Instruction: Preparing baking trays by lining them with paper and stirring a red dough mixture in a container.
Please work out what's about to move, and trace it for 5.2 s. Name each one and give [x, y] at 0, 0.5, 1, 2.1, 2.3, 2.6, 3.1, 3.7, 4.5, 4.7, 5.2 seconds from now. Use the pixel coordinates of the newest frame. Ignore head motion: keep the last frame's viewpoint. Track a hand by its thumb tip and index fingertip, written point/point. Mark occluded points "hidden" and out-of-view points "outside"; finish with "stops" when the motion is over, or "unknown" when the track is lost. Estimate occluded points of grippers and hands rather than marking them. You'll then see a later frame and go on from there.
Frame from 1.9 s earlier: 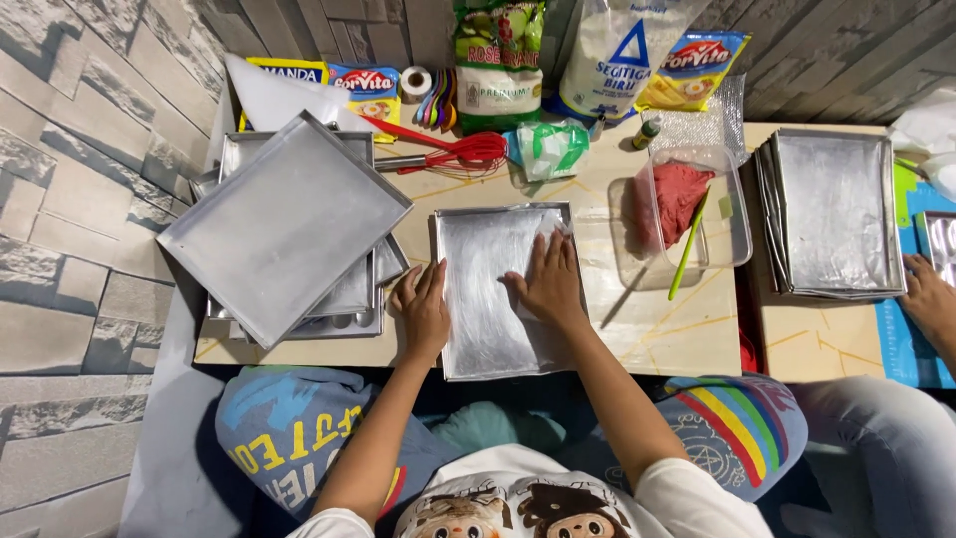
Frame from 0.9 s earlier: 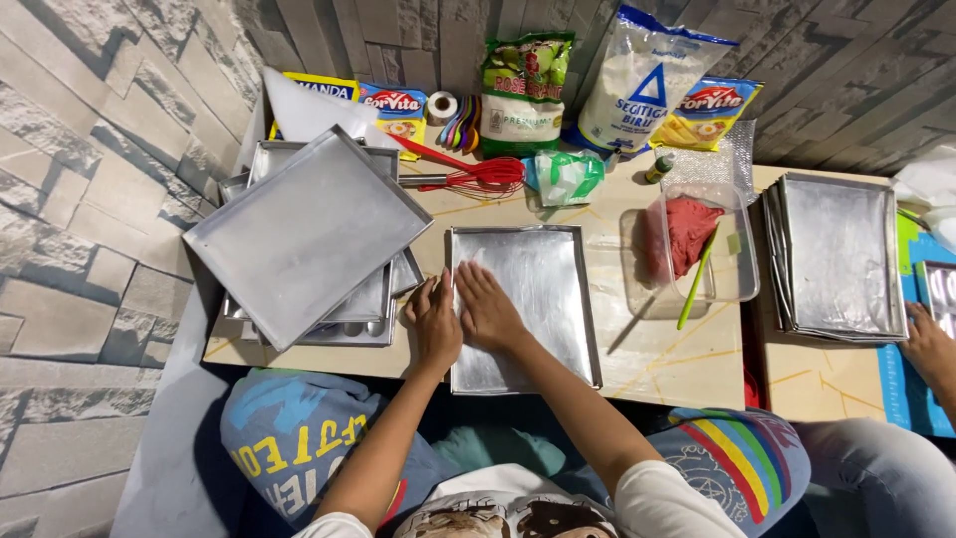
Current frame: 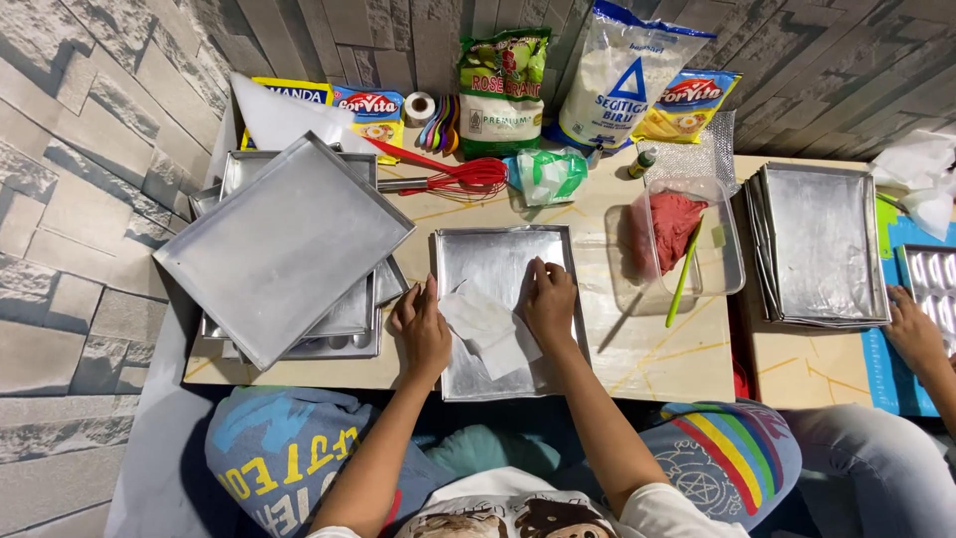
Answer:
white paper tissue: [487, 326] [487, 326] [487, 326] [489, 245] [503, 245] [556, 245] [564, 320] [561, 357] [470, 361] [468, 348] [469, 270]
right hand: [536, 285]/[533, 260] [543, 279]/[544, 276] [622, 303]/[640, 288] [468, 276]/[471, 246] [483, 273]/[491, 247] [525, 270]/[547, 245] [562, 357]/[555, 328] [544, 381]/[557, 386] [460, 390]/[447, 384] [463, 374]/[448, 356] [459, 300]/[449, 266]

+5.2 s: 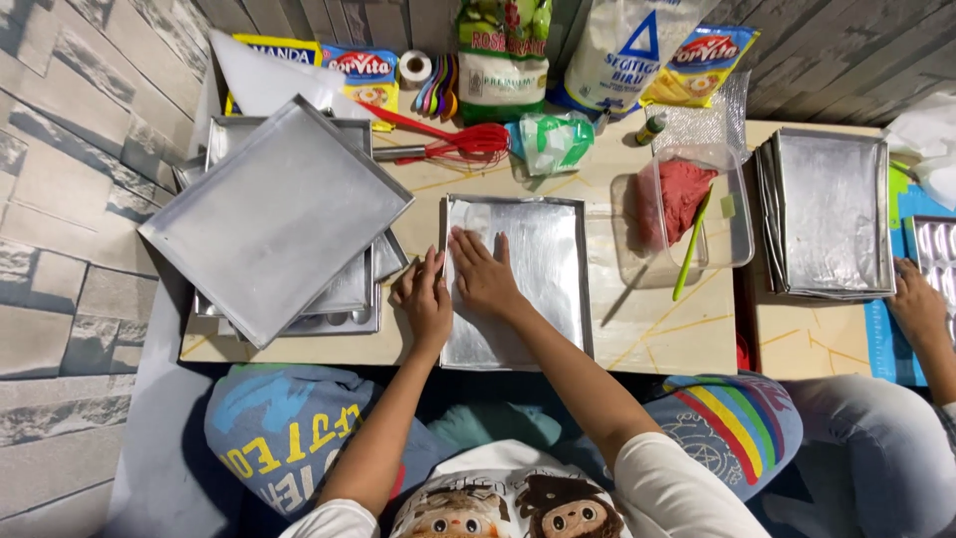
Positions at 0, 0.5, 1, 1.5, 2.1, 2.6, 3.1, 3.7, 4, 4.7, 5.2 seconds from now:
square metal baking tray: [515, 281] [514, 281] [519, 286] [517, 285] [504, 270] [512, 247] [508, 248] [510, 250] [503, 258] [511, 257] [514, 260]
white paper tissue: [469, 242] [537, 217] [578, 252] [573, 313] [457, 287] [468, 212] [539, 201] [567, 289] [548, 302] [479, 303] [458, 220]
left hand: [442, 281]/[434, 249] [444, 281]/[437, 248] [447, 281]/[438, 248] [447, 281]/[436, 249] [434, 278]/[424, 249] [436, 285]/[432, 251] [435, 287]/[437, 252] [437, 288]/[441, 254] [436, 306]/[437, 267] [441, 290]/[432, 259] [440, 296]/[438, 263]
right hand: [459, 273]/[448, 238] [506, 246]/[509, 210] [549, 286]/[563, 252] [568, 362]/[550, 326] [444, 346]/[437, 302] [450, 248]/[449, 216] [504, 218]/[525, 186] [554, 319]/[552, 299] [528, 329]/[536, 329] [478, 332]/[469, 305] [447, 261]/[443, 228]

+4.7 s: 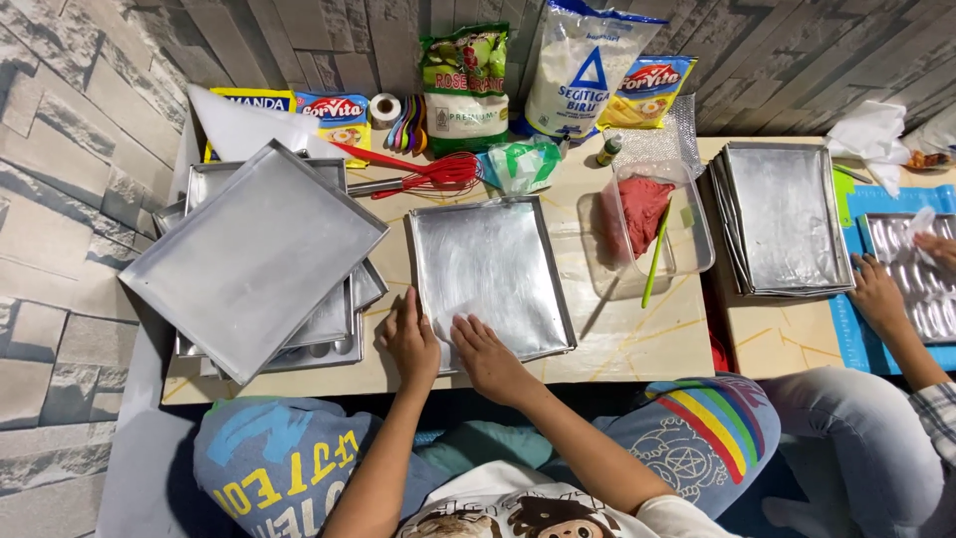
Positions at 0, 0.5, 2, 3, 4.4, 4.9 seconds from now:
white paper tissue: [460, 327] [435, 248] [469, 332] [451, 343] [465, 303] [465, 303]
right hand: [461, 356]/[451, 330] [427, 289]/[421, 258] [618, 315]/[618, 321] [440, 376]/[428, 363] [545, 273]/[548, 273] [563, 293]/[567, 296]

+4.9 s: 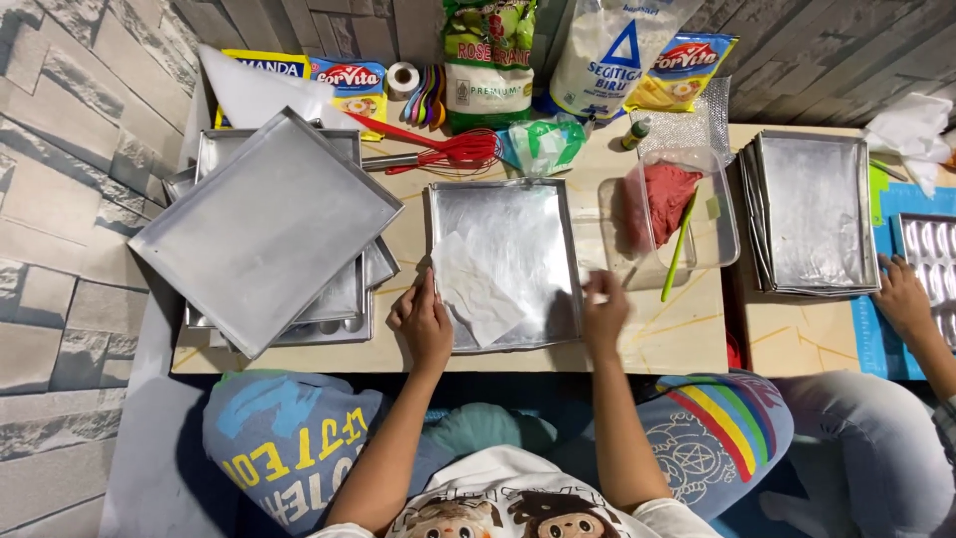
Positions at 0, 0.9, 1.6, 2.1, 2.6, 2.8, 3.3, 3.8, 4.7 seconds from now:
square metal baking tray: [503, 265] [502, 268] [509, 272] [505, 276] [503, 284] [503, 284] [501, 282] [488, 278] [476, 279]
white paper tissue: [475, 288] [531, 199] [560, 290] [477, 289] [585, 188] [602, 167] [596, 185] stops
left hand: [435, 300]/[429, 270] [433, 302]/[430, 272] [436, 298]/[426, 270] [431, 307]/[424, 279] [439, 322]/[422, 289] [441, 319]/[421, 287] [437, 307]/[423, 278] [422, 302]/[411, 276] [425, 319]/[420, 290]
right hand: [579, 280]/[583, 284] [507, 222]/[524, 197] [534, 345]/[538, 306] [492, 278]/[480, 279] [594, 189]/[590, 174] [590, 190]/[593, 172] [571, 258]/[575, 240] [695, 255]/[698, 250] [725, 257]/[734, 231]

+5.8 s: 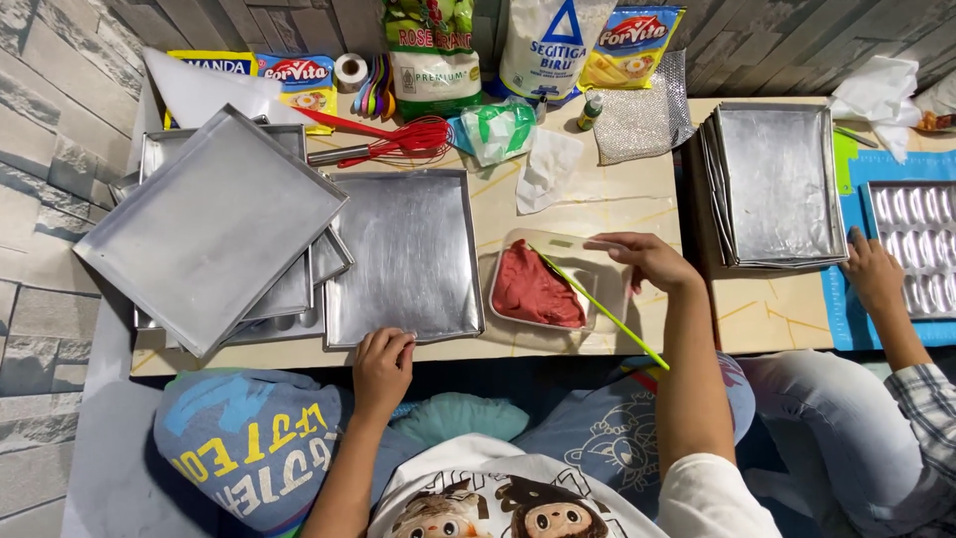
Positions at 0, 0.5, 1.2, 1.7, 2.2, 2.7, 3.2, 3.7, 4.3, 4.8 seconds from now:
clear plastic container of red dough: [560, 284] [543, 267] stops
green silicone spatula: [597, 306] [597, 306] [567, 289] [515, 289] [512, 272] [520, 305] [509, 293] [547, 240] [503, 270] [525, 298]
left hand: [413, 343]/[412, 342] [413, 343]/[409, 347] [485, 296]/[474, 256] [487, 299]/[474, 262] [488, 301]/[473, 266] [486, 298]/[465, 266] [497, 305]/[476, 272] stops
right hand: [611, 254]/[595, 238] [632, 287]/[628, 274] [627, 306]/[618, 298] [581, 315]/[587, 328] [565, 295]/[571, 305] [577, 325]/[564, 312] [595, 311]/[579, 306] [622, 266]/[604, 262] [538, 327]/[521, 295] [600, 366]/[562, 326]

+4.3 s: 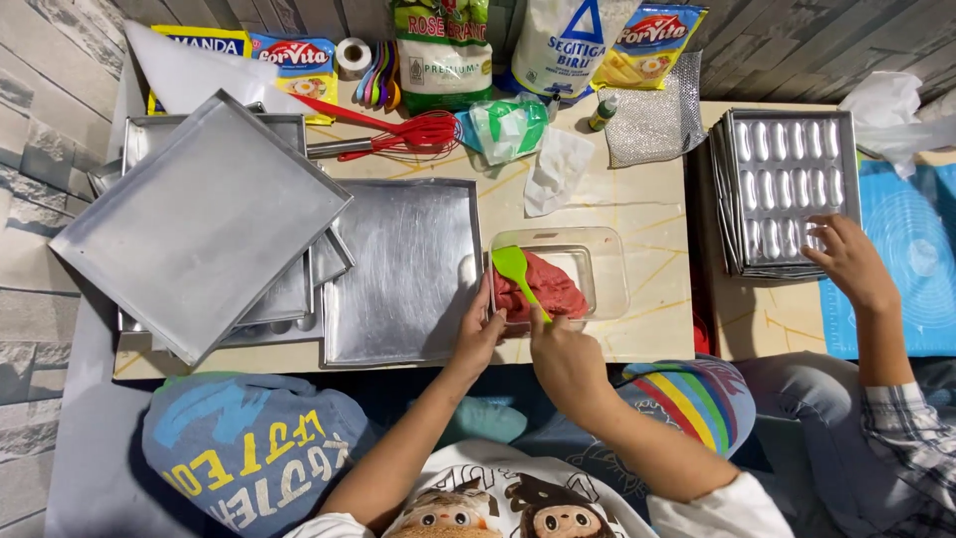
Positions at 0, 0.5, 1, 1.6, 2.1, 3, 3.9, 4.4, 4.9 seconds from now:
green silicone spatula: [527, 291] [551, 320] [599, 310] [562, 302] [557, 263] [593, 323] [599, 285] [570, 310] [546, 295]
right hand: [551, 341]/[534, 307] [614, 384]/[576, 341] [699, 361]/[648, 321] [595, 339]/[584, 324] [600, 269]/[590, 266] [652, 367]/[625, 349] [672, 296]/[652, 285] [623, 343]/[606, 335] [580, 324]/[575, 328]

